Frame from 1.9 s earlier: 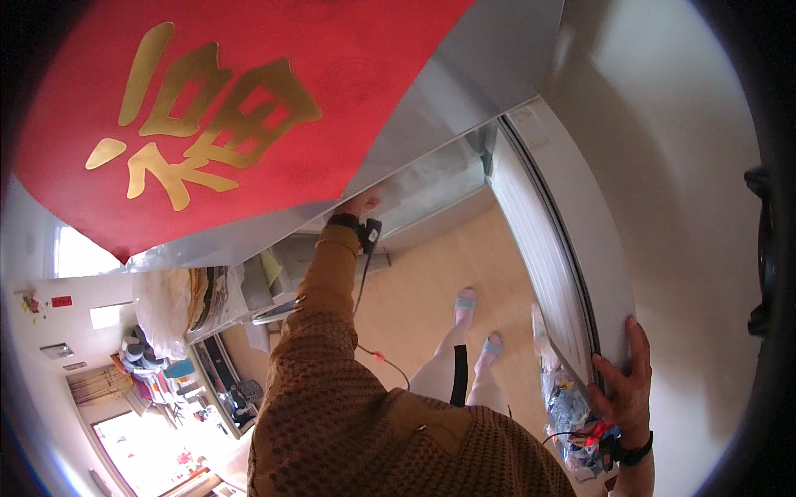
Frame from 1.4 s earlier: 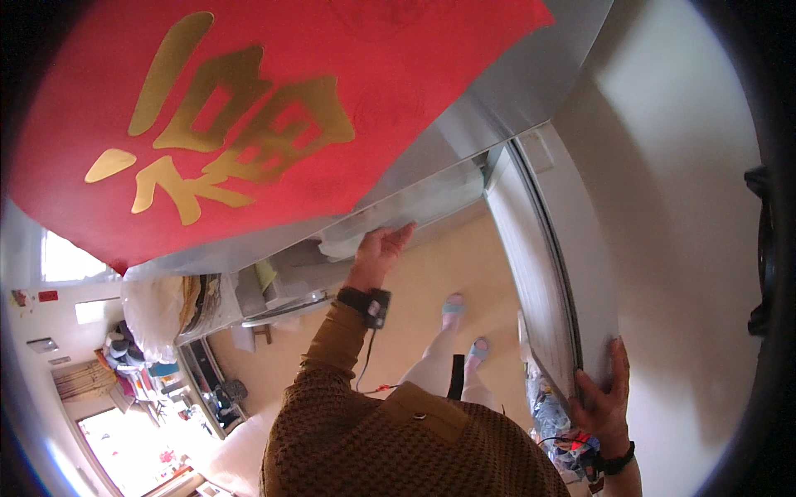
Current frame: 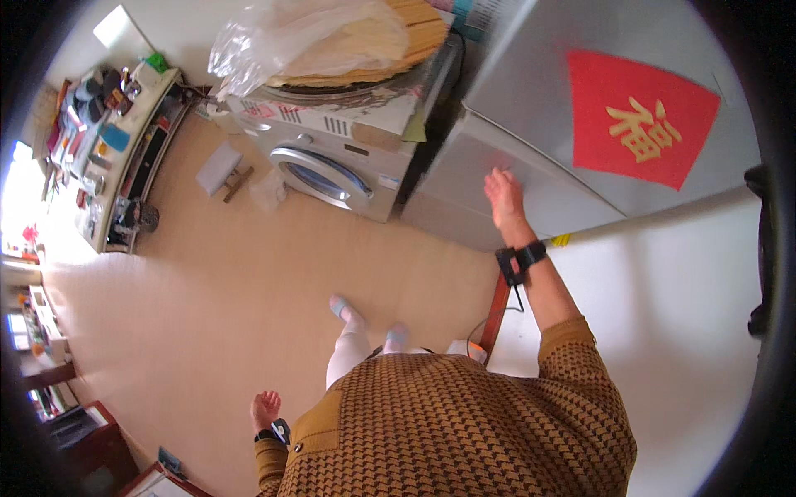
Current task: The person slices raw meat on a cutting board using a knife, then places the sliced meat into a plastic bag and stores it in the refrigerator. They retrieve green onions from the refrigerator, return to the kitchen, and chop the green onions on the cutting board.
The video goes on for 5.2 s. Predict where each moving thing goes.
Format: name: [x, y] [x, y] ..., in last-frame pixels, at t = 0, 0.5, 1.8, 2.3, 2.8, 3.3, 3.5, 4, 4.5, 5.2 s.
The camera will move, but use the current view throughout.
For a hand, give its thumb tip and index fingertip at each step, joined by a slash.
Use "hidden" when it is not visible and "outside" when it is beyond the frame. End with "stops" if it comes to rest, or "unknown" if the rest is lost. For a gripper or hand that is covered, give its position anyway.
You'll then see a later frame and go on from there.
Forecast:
large silver refrigerator door with red decoration: [634, 93] [634, 93] [634, 93] [634, 93] [677, 62] [671, 63] [673, 66] [706, 315] [701, 303] [702, 291]
left hand: [258, 391]/[265, 390] [241, 356]/[248, 355] [235, 415]/[238, 419] [169, 318]/[171, 323] [197, 243]/[201, 247] [298, 197]/[306, 199] [383, 173]/[395, 174] [510, 146]/[518, 153] [622, 4]/outside outside
right hand: [497, 168]/[491, 171] [523, 121]/[516, 145] [259, 197]/[264, 194] [200, 220]/[210, 218] [465, 65]/[472, 67] [499, 48]/[502, 49] [499, 88]/[501, 78] [562, 388]/[572, 380] [571, 425]/[581, 419] [586, 417]/[588, 413]

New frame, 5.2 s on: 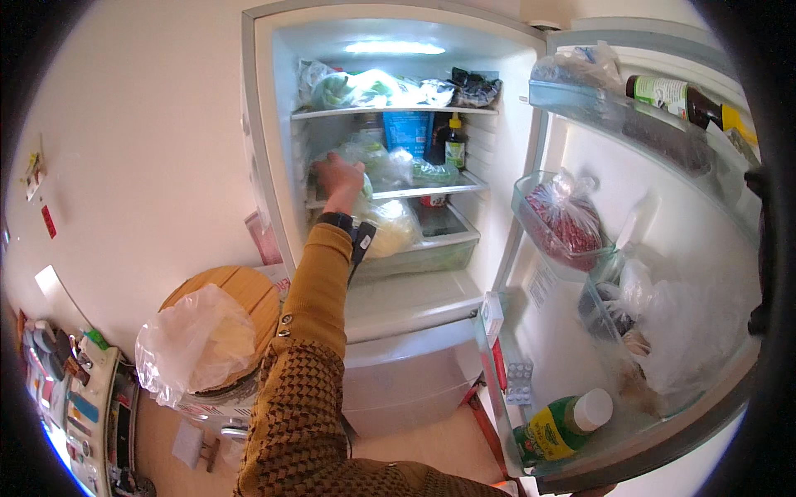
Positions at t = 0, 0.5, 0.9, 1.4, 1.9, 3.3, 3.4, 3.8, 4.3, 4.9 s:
large silver refrigerator door with red decoration: [634, 273] [626, 296] [639, 327] [642, 315] [637, 270] [568, 274] [568, 276] [313, 282] hidden hidden
clear plastic bag of green onions: [414, 170] [414, 170] [414, 170] [414, 170] [414, 170] [289, 373] [280, 375] [210, 396] [204, 465] outside
left hand: [360, 163]/[329, 153] [381, 194]/[376, 186] [445, 313]/[441, 311] [429, 342]/[422, 343] [432, 320]/[430, 323] [290, 388]/[296, 373] [274, 387]/[281, 372] [182, 402]/[199, 387] [189, 479]/[195, 458] outside
right hand: [612, 469]/[618, 460] [619, 471]/[624, 461] [624, 480]/[627, 472] [601, 463]/[622, 460] [624, 472]/[629, 455] outside/[483, 475] [450, 496]/[465, 471] [375, 392]/[369, 361] [234, 462]/[218, 435] outside

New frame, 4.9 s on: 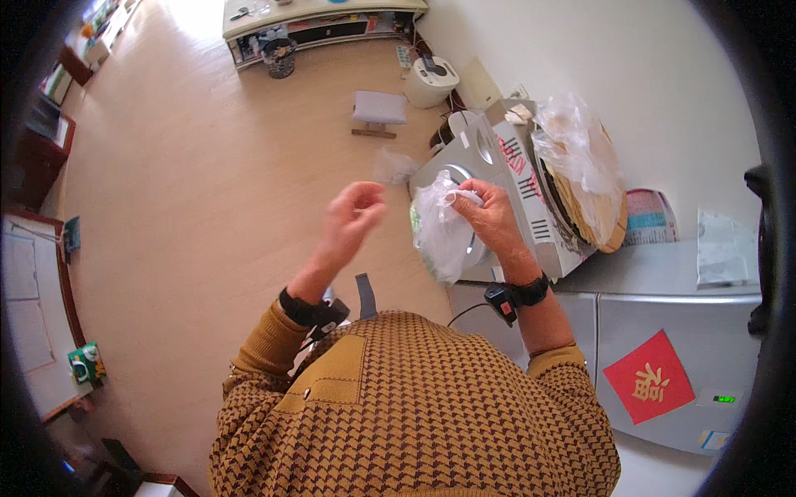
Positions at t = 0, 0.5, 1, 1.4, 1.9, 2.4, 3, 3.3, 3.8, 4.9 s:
clear plastic bag of green onions: [444, 227] [342, 192] [271, 192] [317, 221] [343, 229] [329, 216] [293, 220] [295, 209] [319, 204] [325, 106]
bunch of green onions: hidden hidden hidden hidden [349, 216] [324, 212] [308, 221] [309, 204] [123, 252] [313, 185]
left hand: [383, 205]/[381, 188] [308, 181]/[314, 174] [348, 226]/[347, 215] [343, 226]/[342, 228] [343, 224]/[343, 218] [329, 207]/[326, 200] [304, 224]/[298, 222] [310, 215]/[305, 209] [119, 243]/[120, 223] [291, 118]/[324, 114]
right hand: [449, 197]/[451, 198] [418, 149]/[419, 163] [314, 178]/[310, 183] [347, 213]/[327, 168] [384, 256]/[355, 189] [368, 220]/[357, 158] [340, 209]/[331, 150] [344, 189]/[338, 138] [381, 145]/[364, 105] [402, 171]/[369, 155]

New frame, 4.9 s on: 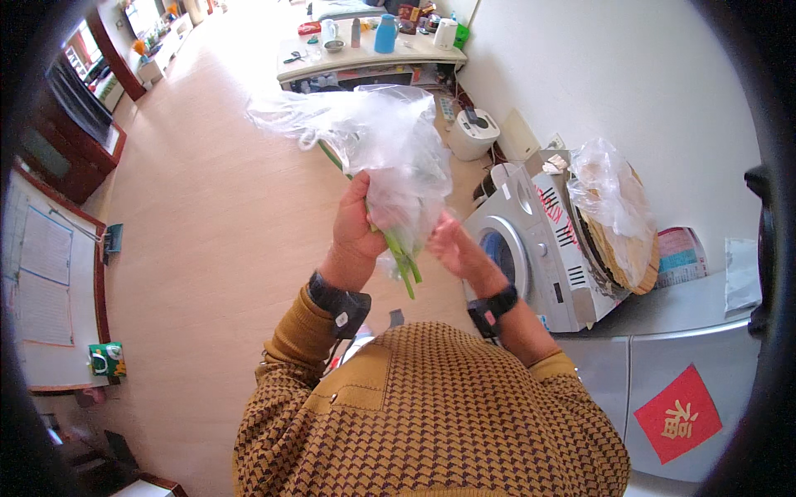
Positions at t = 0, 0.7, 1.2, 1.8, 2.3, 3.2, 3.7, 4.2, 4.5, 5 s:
large silver refrigerator door with red decoration: [690, 404] [690, 404] [690, 404] [690, 404] [690, 404] [727, 397] hidden hidden hidden hidden
clear plastic bag of green onions: [386, 155] [413, 194] [436, 234] [452, 252] [501, 227] [612, 294] [668, 356] [727, 393] [722, 367] [727, 377]
bunch of green onions: [377, 224] [245, 252] [399, 321] [412, 274] [484, 283] [595, 294] [657, 342] [723, 387] [728, 352] [723, 367]
left hand: [359, 163]/[389, 163] [273, 244]/[252, 222] [413, 283]/[442, 258] [416, 279]/[416, 273] [490, 238]/[498, 246] [604, 301]/[604, 299] [662, 356]/[659, 358] [733, 385]/[730, 389] [729, 355]/[727, 348] [734, 373]/[735, 355]
right hand: [452, 218]/[422, 203] [451, 200]/[447, 199] [441, 213]/[423, 183] [483, 228]/[479, 212] [529, 241]/[539, 229] [671, 331]/[672, 330] [599, 484]/[616, 490] outside outside outside

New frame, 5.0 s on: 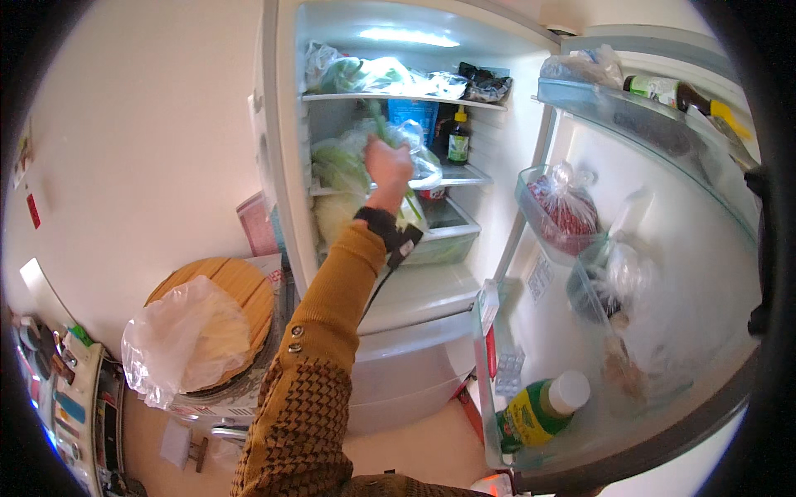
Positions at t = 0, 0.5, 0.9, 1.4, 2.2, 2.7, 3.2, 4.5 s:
large silver refrigerator door with red decoration: [634, 273] [502, 264] [434, 237] hidden hidden hidden hidden hidden
bunch of green onions: [396, 168] [208, 428] outside hidden hidden hidden hidden hidden
left hand: [410, 141]/[385, 143] [203, 408]/[225, 408] [117, 495]/[119, 488] unknown
right hand: [585, 441]/[597, 427] [432, 473]/[449, 440] [357, 336]/[366, 307] [141, 496]/[116, 471] unknown

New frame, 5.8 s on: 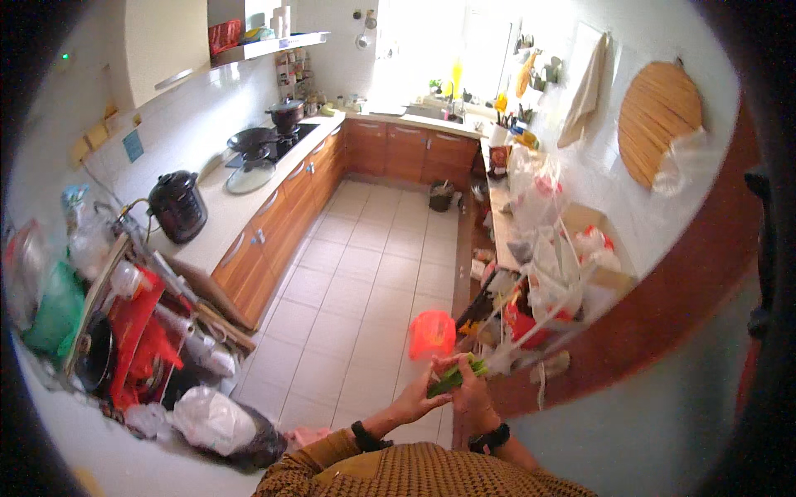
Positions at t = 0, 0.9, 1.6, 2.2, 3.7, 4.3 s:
bunch of green onions: [454, 376] [407, 186] [402, 134] [378, 113] [380, 104] [380, 104]
left hand: [451, 396]/[438, 357] [411, 185]/[413, 189] [406, 133]/[407, 134] [380, 112]/[376, 114] [396, 108]/[395, 108] [395, 108]/[390, 108]
right hand: [459, 359]/[449, 361] [405, 181]/[401, 185] [431, 141]/[429, 143] [420, 115]/[419, 115] [412, 115]/[412, 118] [408, 118]/[408, 121]

